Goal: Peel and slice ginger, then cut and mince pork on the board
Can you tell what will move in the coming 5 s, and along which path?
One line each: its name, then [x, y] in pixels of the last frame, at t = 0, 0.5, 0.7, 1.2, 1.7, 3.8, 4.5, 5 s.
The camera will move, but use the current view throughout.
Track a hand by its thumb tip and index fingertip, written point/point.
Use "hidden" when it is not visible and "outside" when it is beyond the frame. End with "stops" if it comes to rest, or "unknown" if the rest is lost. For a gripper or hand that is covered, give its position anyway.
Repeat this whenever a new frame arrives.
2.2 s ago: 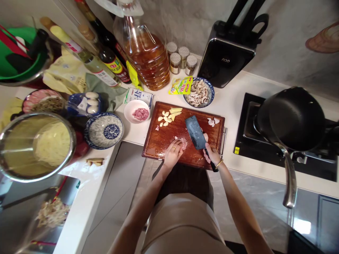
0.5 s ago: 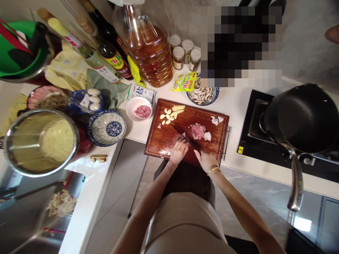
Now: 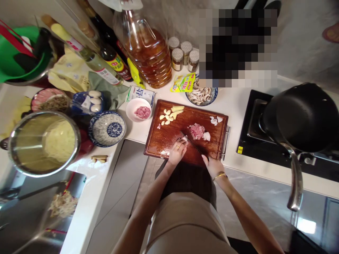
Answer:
cleaver with black handle: [193, 142] [188, 144] [187, 143] [187, 140] [197, 134] hidden [184, 144] [187, 144]
right hand: [203, 155]/[206, 157] [197, 159]/[200, 161] [196, 158]/[199, 161] [194, 154]/[196, 158] [204, 149]/[202, 151] unknown

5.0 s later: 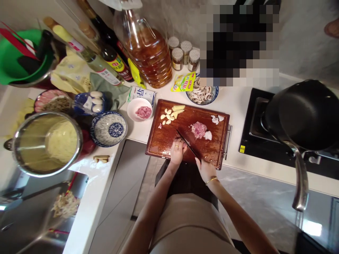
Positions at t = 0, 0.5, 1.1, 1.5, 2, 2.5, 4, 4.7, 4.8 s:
cleaver with black handle: [188, 143] [206, 131] [182, 136] [201, 140] [194, 140] [189, 144] [198, 138] [188, 142] [186, 140]
left hand: [186, 145]/[185, 141] [185, 148]/[184, 142] [183, 148]/[182, 143] [176, 139]/[179, 138] [185, 148]/[187, 139] [186, 149]/[187, 144] [187, 146]/[188, 141] stops
right hand: [195, 156]/[199, 158] [215, 141]/[211, 151] [194, 150]/[198, 152] [210, 153]/[207, 157] [202, 157]/[201, 160] [199, 160]/[202, 163] [207, 153]/[206, 149] [195, 155]/[200, 159] [197, 154]/[201, 158]

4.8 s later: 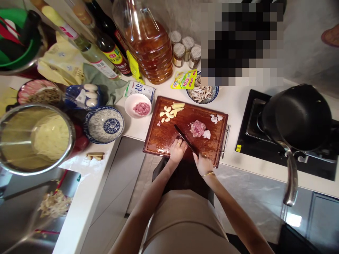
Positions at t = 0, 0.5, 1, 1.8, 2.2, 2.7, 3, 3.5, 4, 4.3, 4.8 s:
cleaver with black handle: [185, 139] [204, 128] [189, 141] [200, 131] [188, 139] [190, 138] [187, 138] [181, 134] [190, 135] [184, 136] [199, 133]
right hand: [196, 154]/[199, 158] [212, 139]/[209, 149] [194, 156]/[197, 159] [209, 141]/[205, 151] [196, 156]/[197, 160] [197, 155]/[196, 157] [194, 155]/[194, 158] [189, 154]/[192, 157] [197, 153]/[196, 156] [192, 154]/[195, 157] [207, 147]/[203, 152]

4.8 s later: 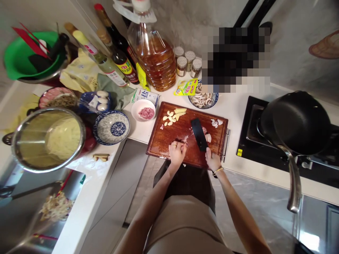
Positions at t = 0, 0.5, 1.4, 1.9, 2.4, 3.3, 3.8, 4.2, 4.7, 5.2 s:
cleaver with black handle: [200, 136] [187, 143] [195, 138] [193, 141] [189, 141] [193, 138] [184, 143] [185, 141] [192, 138] [189, 141]
right hand: [207, 150]/[204, 155] [192, 159]/[193, 161] [201, 153]/[199, 156] [196, 160]/[193, 162] [193, 160]/[191, 161] [197, 153]/[196, 157] [190, 161]/[193, 163] [192, 160]/[193, 162] [200, 149]/[197, 159] [196, 158]/[196, 162]

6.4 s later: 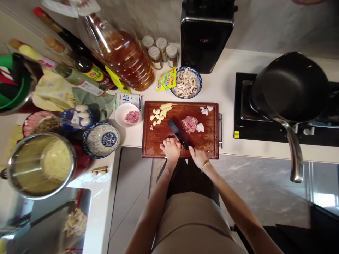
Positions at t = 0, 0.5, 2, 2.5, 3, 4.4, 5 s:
cleaver with black handle: [179, 135] [190, 125] [180, 138] [180, 140] [194, 120] [180, 139] [188, 129]
left hand: [176, 141]/[174, 141] [173, 145]/[171, 142] [180, 148]/[180, 148] [180, 147]/[180, 147] [180, 149]/[178, 143] [179, 147]/[180, 147] [179, 146]/[180, 144]
right hand: [190, 148]/[191, 153] [198, 140]/[198, 147] [190, 154]/[193, 156] [190, 151]/[192, 153] [203, 133]/[202, 143] [191, 150]/[194, 155] [199, 143]/[200, 148]

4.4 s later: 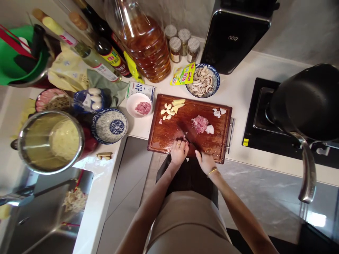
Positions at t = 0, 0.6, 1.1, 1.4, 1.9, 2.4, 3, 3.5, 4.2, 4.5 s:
cleaver with black handle: [188, 138] [198, 130] [191, 140] [186, 138] [187, 136] [202, 123] [188, 135] [198, 127] [193, 135] [191, 133]
chunk of raw pork: [182, 143] [184, 141] [182, 143] [182, 143] [184, 144] [184, 142] [183, 144] [186, 137] [185, 140] [185, 139]
left hand: [186, 145]/[186, 146] [186, 145]/[187, 142] [185, 147]/[186, 147] [185, 147]/[185, 147] [185, 147]/[185, 146] [185, 146]/[184, 145] [183, 146]/[183, 144] [192, 140]/[190, 137] stops
right hand: [198, 151]/[200, 156] [208, 145]/[207, 150] [200, 158]/[201, 159] [197, 155]/[198, 156] [196, 150]/[198, 155] [211, 137]/[208, 147] [199, 147]/[201, 152] [208, 143]/[207, 146] [204, 151]/[205, 153] [203, 148]/[205, 150]

